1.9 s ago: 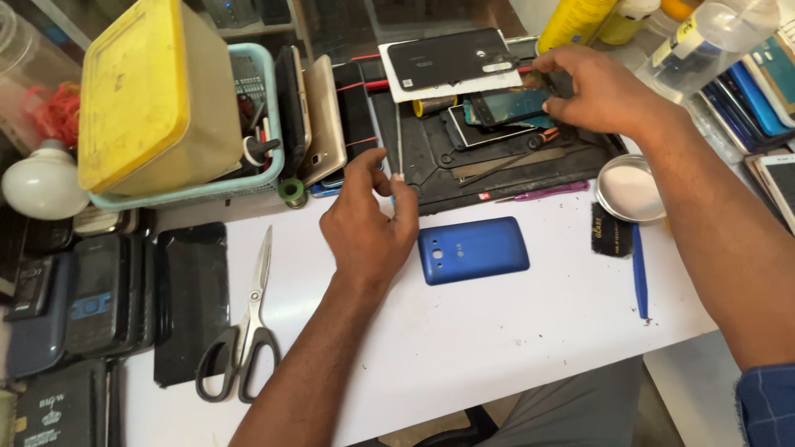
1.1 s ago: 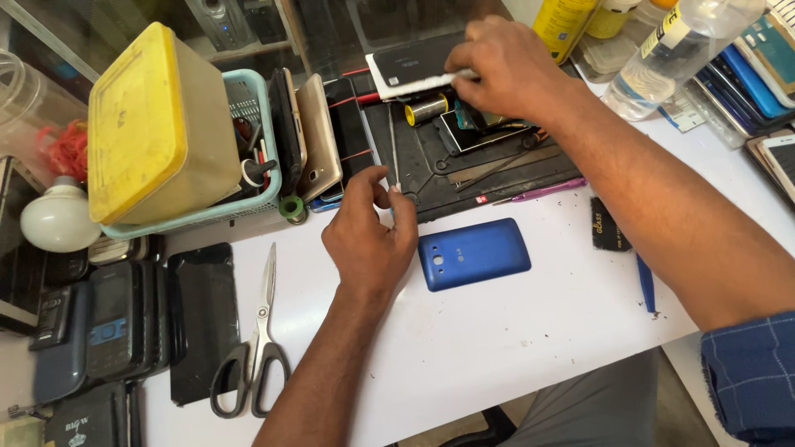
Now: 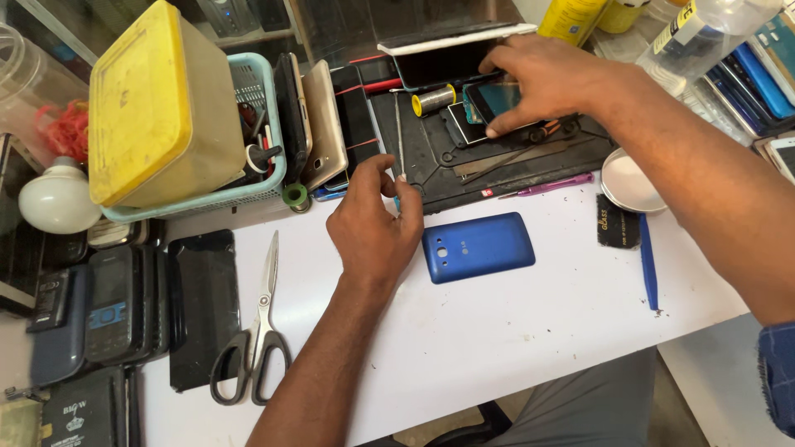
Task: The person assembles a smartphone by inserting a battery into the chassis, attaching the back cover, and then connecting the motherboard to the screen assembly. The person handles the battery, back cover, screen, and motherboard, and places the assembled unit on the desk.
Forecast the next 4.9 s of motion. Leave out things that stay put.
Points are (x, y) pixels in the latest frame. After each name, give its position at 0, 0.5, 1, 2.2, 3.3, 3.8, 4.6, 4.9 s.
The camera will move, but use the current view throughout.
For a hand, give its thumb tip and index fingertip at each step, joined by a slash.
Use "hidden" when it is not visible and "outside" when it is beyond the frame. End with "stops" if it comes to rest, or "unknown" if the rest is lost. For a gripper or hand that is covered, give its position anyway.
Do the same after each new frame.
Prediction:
blue LG back cover: (478, 247) (478, 247) (478, 247) (424, 285) (332, 300) stops
black touchscreen frame: (499, 99) (507, 101) (514, 105) (613, 251) (505, 328) (492, 329) (530, 337) (526, 339)
green phone motherboard: (471, 109) (471, 109) (471, 109) (471, 109) (471, 109) (527, 119) (605, 104) (662, 179)
left hand: (400, 180)/(389, 159) (401, 180)/(391, 159) (403, 180)/(394, 160) (434, 337)/(428, 262) (469, 375)/(462, 271) (459, 378)/(446, 276) (504, 392)/(487, 288) (502, 398)/(487, 292)
right hand: (483, 141)/(475, 65) (509, 144)/(493, 75) (516, 141)/(488, 72) (636, 296)/(603, 204) (579, 192)/(581, 145) (530, 140)/(521, 96) (658, 101)/(652, 105) (720, 190)/(715, 190)

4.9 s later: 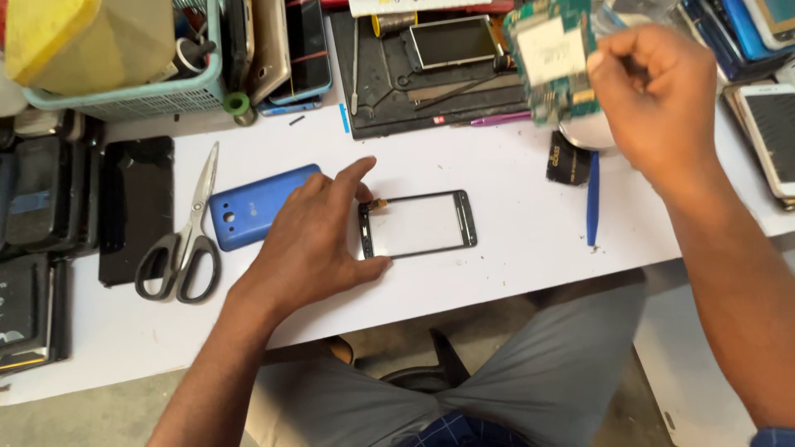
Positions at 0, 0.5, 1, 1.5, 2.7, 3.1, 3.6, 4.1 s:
black touchscreen frame: (417, 225) (383, 223) stops
green phone motherboard: (553, 60) (489, 185) (451, 207) stops
white-backed LCD panel: (455, 41) (455, 41) (455, 41) (438, 41) (521, 134) (463, 141) (446, 167) (464, 175)
left hand: (379, 270)/(368, 162) (339, 269)/(300, 187) (287, 264)/(254, 201) (305, 270)/(272, 205) (371, 270)/(333, 171) (397, 220)/(371, 115) (370, 209)/(350, 120) (364, 217)/(337, 122)
right hand: (599, 64)/(597, 67) (515, 172)/(512, 162) (474, 127)/(479, 116) (413, 70)/(399, 14) (492, 185)/(471, 104) (442, 183)/(431, 98) (423, 208)/(410, 136) (446, 216)/(438, 147)

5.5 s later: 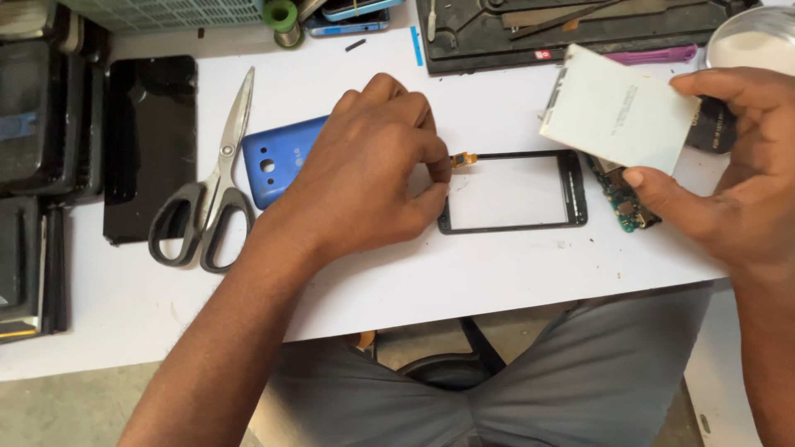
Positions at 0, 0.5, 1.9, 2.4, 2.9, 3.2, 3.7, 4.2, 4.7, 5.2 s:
black touchscreen frame: (512, 191) (525, 191) (525, 192) (468, 198) (456, 202) (438, 201) (434, 202) (435, 199) (501, 191) (504, 192)
white-backed LCD panel: (620, 114) (676, 83) (681, 70) (566, 179) (557, 194) (526, 188) (512, 187) stops
left hand: (429, 188)/(436, 184) (454, 164)/(445, 160) (458, 108)/(482, 54) (440, 164)/(443, 140) (421, 165)/(426, 150) (413, 168)/(422, 153) (408, 167)/(428, 144) (406, 169)/(427, 149) (404, 167)/(427, 151) (408, 168)/(433, 147)
right hand: (626, 173)/(697, 88) (673, 156)/(772, 83) (689, 142)/(787, 70) (606, 219)/(648, 116) (598, 234)/(613, 140) (567, 231)/(578, 136) (550, 235)/(556, 146) (552, 238)/(553, 147) (551, 240)/(549, 148) (587, 240)/(570, 207)

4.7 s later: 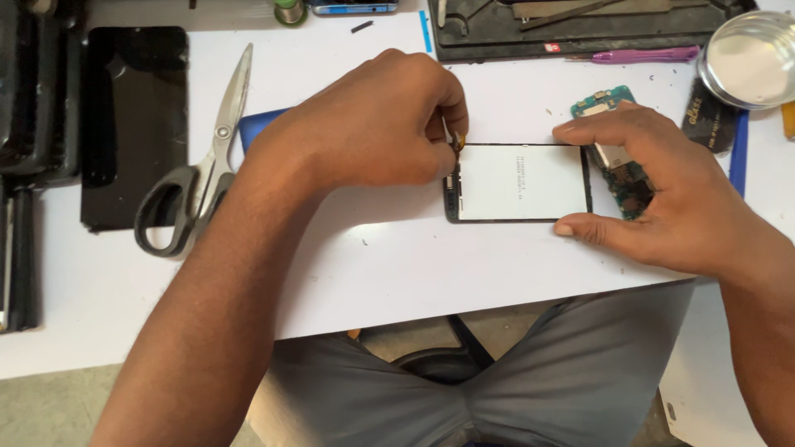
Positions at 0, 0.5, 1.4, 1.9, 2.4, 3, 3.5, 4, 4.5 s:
black touchscreen frame: (518, 183) (520, 183) (517, 182) (524, 182) (568, 134) (547, 70) (550, 82) (549, 90) (549, 97)
white-backed LCD panel: (522, 183) (524, 182) (520, 181) (526, 182) (569, 134) (546, 73) (549, 85) (548, 92) (548, 100)
left hand: (422, 155)/(444, 140) (427, 156)/(451, 136) (427, 165)/(448, 137) (442, 150)/(461, 95) (506, 72)/(466, 23) (525, 92)/(516, 70) (533, 99)/(520, 88) (529, 110)/(514, 99) (528, 114)/(513, 91)
right hand: (564, 233)/(567, 141) (597, 234)/(583, 201) (603, 238)/(582, 214) (572, 229)/(570, 137) (594, 205)/(656, 110) (607, 139)/(595, 100) (599, 152)/(578, 126) (594, 153)/(576, 138) (608, 151)/(570, 156)

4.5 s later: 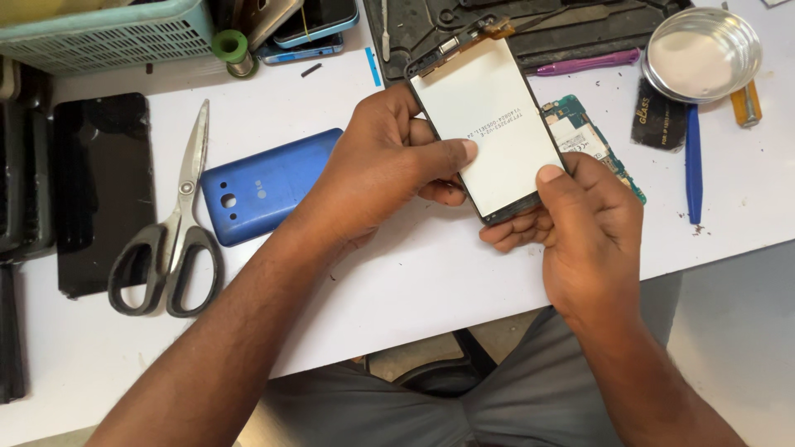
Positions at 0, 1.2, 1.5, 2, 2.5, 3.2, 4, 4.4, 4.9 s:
black touchscreen frame: (488, 125) (492, 131) (490, 132) (483, 139) (467, 163) (471, 197) (487, 212) stops
green phone motherboard: (586, 142) (586, 142) (586, 142) (586, 142) (586, 142) (610, 147) (592, 145) (582, 144) (582, 144)
white-backed LCD panel: (488, 128) (493, 136) (492, 137) (485, 145) (470, 166) (474, 198) (490, 212) (477, 211) (482, 212)
left hand: (468, 145)/(455, 122) (455, 85)/(455, 86) (455, 88)/(452, 89) (465, 120)/(450, 66) (452, 151)/(441, 74) (442, 241)/(429, 134) (446, 260)/(435, 161) (439, 254)/(436, 169) (441, 252)/(434, 176)
right hand: (551, 171)/(520, 176) (557, 171)/(518, 172) (554, 175)/(520, 173) (547, 175)/(514, 167) (594, 192)/(649, 123) (604, 191)/(646, 126) (589, 192)/(629, 119) (482, 306)/(483, 200) (482, 327)/(490, 219)

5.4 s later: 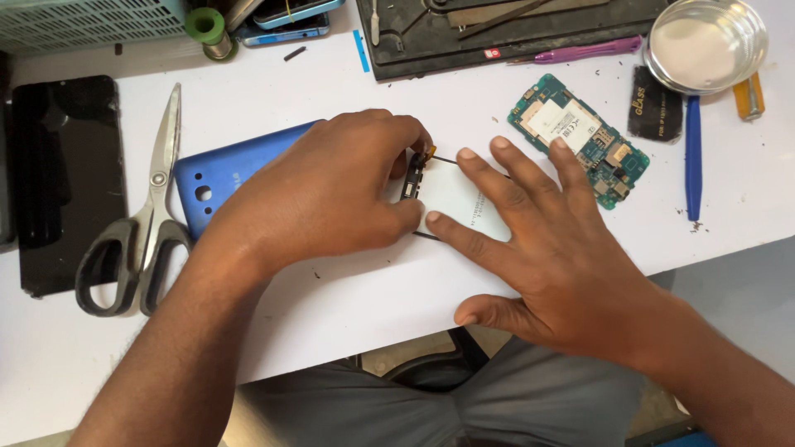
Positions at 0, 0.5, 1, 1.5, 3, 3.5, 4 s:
left hand: (409, 211)/(404, 169) (394, 218)/(394, 179) (408, 236)/(402, 174) (409, 236)/(402, 176) (396, 196)/(398, 101) (408, 103)/(393, 54) (416, 92)/(391, 44)
right hand: (458, 320)/(437, 222) (432, 270)/(426, 168) (479, 284)/(484, 183) (480, 312)/(487, 212) (696, 211)/(692, 217) (730, 181)/(702, 191) (639, 188)/(668, 233)

